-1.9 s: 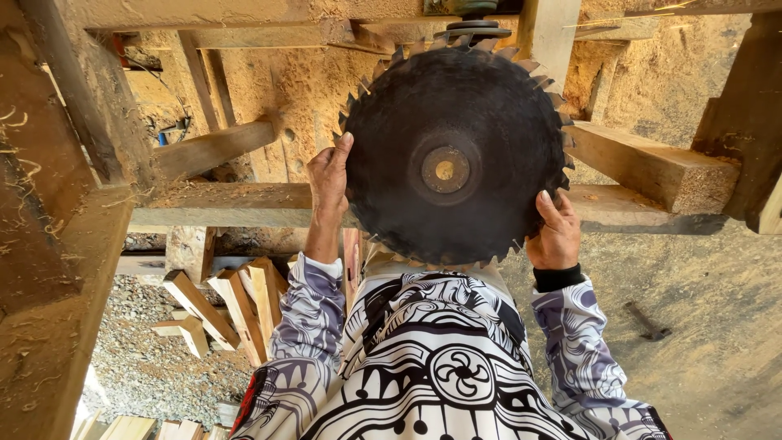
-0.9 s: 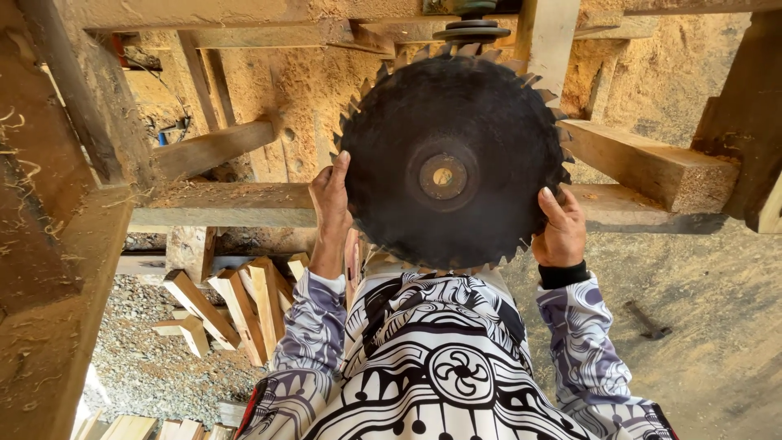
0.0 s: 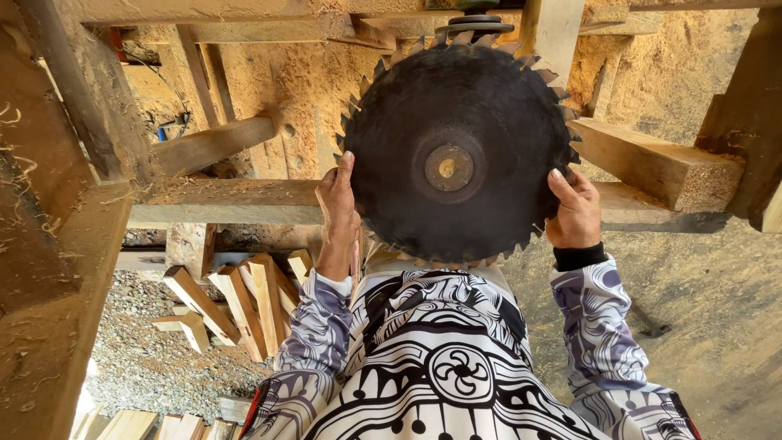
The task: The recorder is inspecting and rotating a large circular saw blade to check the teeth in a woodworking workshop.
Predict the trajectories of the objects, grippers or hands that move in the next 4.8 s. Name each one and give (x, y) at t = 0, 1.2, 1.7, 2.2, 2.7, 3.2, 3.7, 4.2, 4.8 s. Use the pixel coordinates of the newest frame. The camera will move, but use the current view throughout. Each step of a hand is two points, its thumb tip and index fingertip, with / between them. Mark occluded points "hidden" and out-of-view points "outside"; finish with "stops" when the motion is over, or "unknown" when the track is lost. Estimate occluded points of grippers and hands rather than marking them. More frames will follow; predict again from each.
large black circular saw blade: (453, 159) (453, 160) (459, 167) (480, 194) (478, 197) (488, 219) (477, 215) (478, 201) (466, 167)
left hand: (347, 154)/(344, 185) (347, 153)/(344, 185) (344, 171)/(350, 165) (371, 187)/(370, 178) (355, 178)/(357, 172) (367, 207)/(372, 201) (366, 199)/(368, 197) (358, 181)/(362, 182) (369, 123)/(352, 157)
right hand: (553, 171)/(552, 164) (553, 171)/(551, 164) (559, 182)/(560, 184) (599, 214)/(599, 189) (593, 218)/(594, 198) (599, 239)/(604, 225) (580, 236)/(577, 229) (551, 228)/(553, 224) (546, 215)/(546, 199)

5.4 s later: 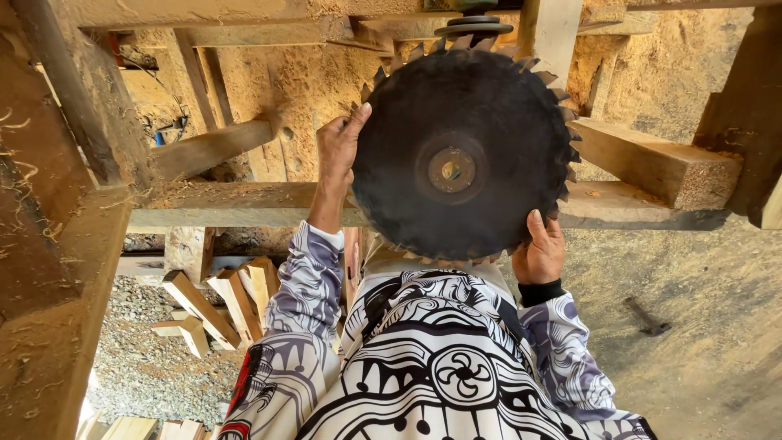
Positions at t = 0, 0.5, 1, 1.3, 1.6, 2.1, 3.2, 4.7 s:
left hand: (367, 107)/(352, 139) (365, 105)/(349, 138) (365, 106)/(349, 138) (364, 106)/(348, 138) (364, 106)/(348, 138) (364, 106)/(348, 139) (359, 122)/(347, 154) (359, 122)/(350, 155)
right hand: (536, 212)/(533, 199) (536, 212)/(533, 203) (535, 213)/(531, 204) (534, 212)/(531, 203) (532, 213)/(530, 203) (532, 214)/(530, 204) (544, 198)/(542, 184) (545, 198)/(542, 186)

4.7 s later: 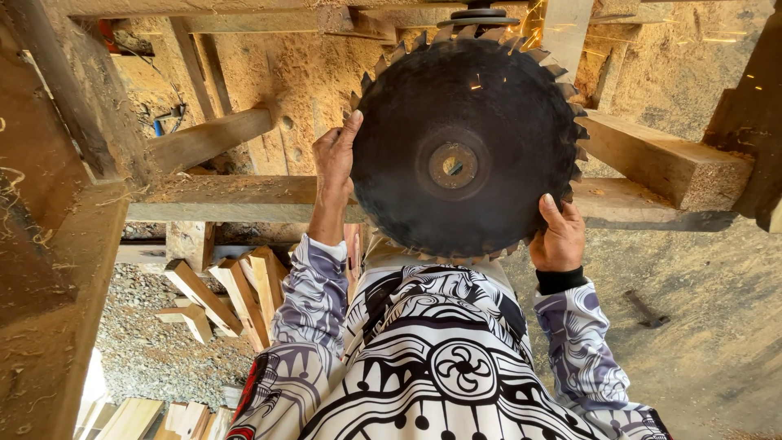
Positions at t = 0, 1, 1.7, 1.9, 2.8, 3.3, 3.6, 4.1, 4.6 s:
left hand: (356, 115)/(347, 149) (350, 135)/(347, 168) (351, 136)/(348, 168) (350, 136)/(347, 169) (349, 155)/(354, 169) (350, 155)/(354, 174) (351, 154)/(353, 177) (352, 156)/(357, 164) (351, 156)/(354, 160)
right hand: (548, 196)/(545, 183) (555, 182)/(552, 169) (555, 181)/(553, 169) (555, 180)/(553, 167) (555, 174)/(554, 162) (559, 165)/(558, 156) stops

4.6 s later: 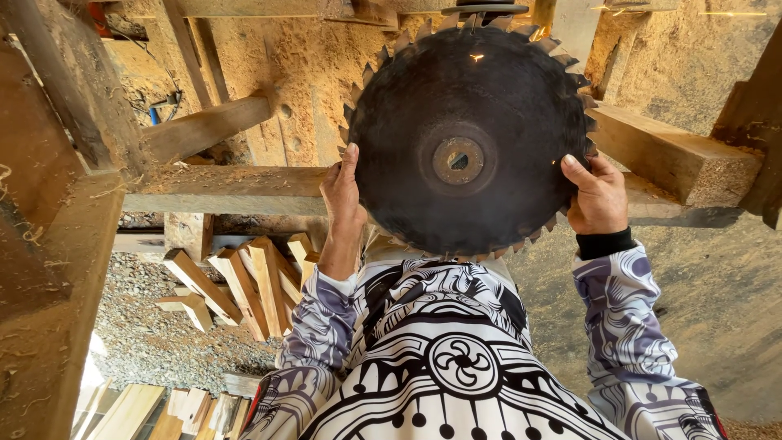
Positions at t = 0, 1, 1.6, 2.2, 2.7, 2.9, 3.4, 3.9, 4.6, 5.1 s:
large black circular saw blade: (464, 148) (463, 149) (467, 145) (466, 147) (465, 147) (464, 148) (464, 147) (476, 190) (473, 240) (474, 263)
left hand: (353, 148)/(355, 151) (354, 150)/(344, 182) (356, 149)/(350, 181) (356, 148)/(349, 182) (356, 149)/(348, 182) (356, 149)/(348, 181) (354, 148)/(347, 179) (357, 204)/(356, 198) (352, 233)/(354, 225) (352, 250)/(352, 245)
right hand: (569, 158)/(566, 151) (574, 145)/(571, 141) (579, 133)/(594, 135) (578, 136)/(593, 139) (577, 138)/(592, 142) (576, 140)/(591, 143) (575, 139)/(591, 141) (604, 214)/(630, 207) (589, 263)/(613, 257) (581, 278)/(601, 279)

